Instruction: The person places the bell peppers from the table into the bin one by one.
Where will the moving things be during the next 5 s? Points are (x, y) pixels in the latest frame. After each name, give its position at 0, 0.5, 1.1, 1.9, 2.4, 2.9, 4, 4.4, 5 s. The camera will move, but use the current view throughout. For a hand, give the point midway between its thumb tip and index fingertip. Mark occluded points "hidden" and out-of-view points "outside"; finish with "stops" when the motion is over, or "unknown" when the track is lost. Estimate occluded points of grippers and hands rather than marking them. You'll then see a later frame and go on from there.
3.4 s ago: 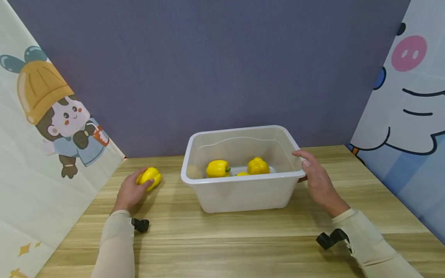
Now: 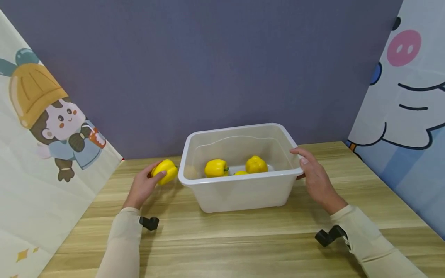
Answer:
yellow bell pepper: (165, 172) (166, 169) (165, 164) (166, 158) (167, 157) (166, 155) (170, 151) (174, 150) (184, 149)
left hand: (163, 166) (163, 162) (161, 156) (161, 151) (163, 149) (160, 147) (166, 142) (172, 142) (183, 141)

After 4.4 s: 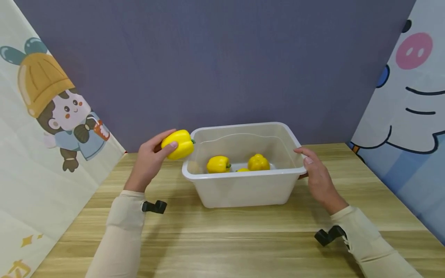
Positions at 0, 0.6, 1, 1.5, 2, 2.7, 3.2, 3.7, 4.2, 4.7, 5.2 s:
yellow bell pepper: (178, 145) (187, 145) (192, 144) (197, 144) (205, 144) (214, 144) (218, 138) (223, 137) (229, 134) (232, 134) (234, 133)
left hand: (176, 137) (187, 137) (192, 138) (198, 138) (208, 138) (219, 138) (222, 132) (227, 129) (234, 128) (237, 126) (239, 126)

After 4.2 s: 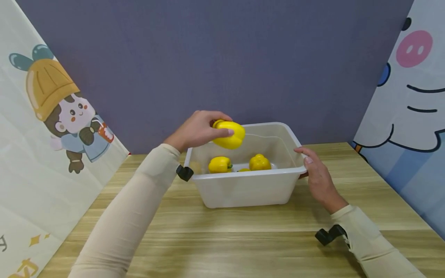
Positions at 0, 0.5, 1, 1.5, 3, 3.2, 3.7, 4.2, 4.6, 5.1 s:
yellow bell pepper: (229, 134) (232, 134) (234, 134) (232, 136) (235, 142) (234, 144) (246, 162) stops

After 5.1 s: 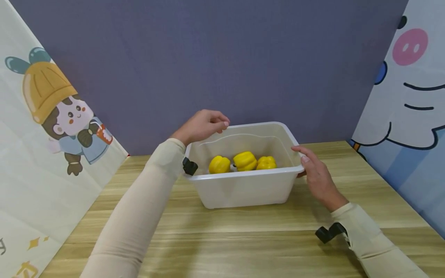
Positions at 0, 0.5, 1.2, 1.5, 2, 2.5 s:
left hand: (230, 125) (227, 131) (217, 138) (212, 144) (203, 149) (187, 150)

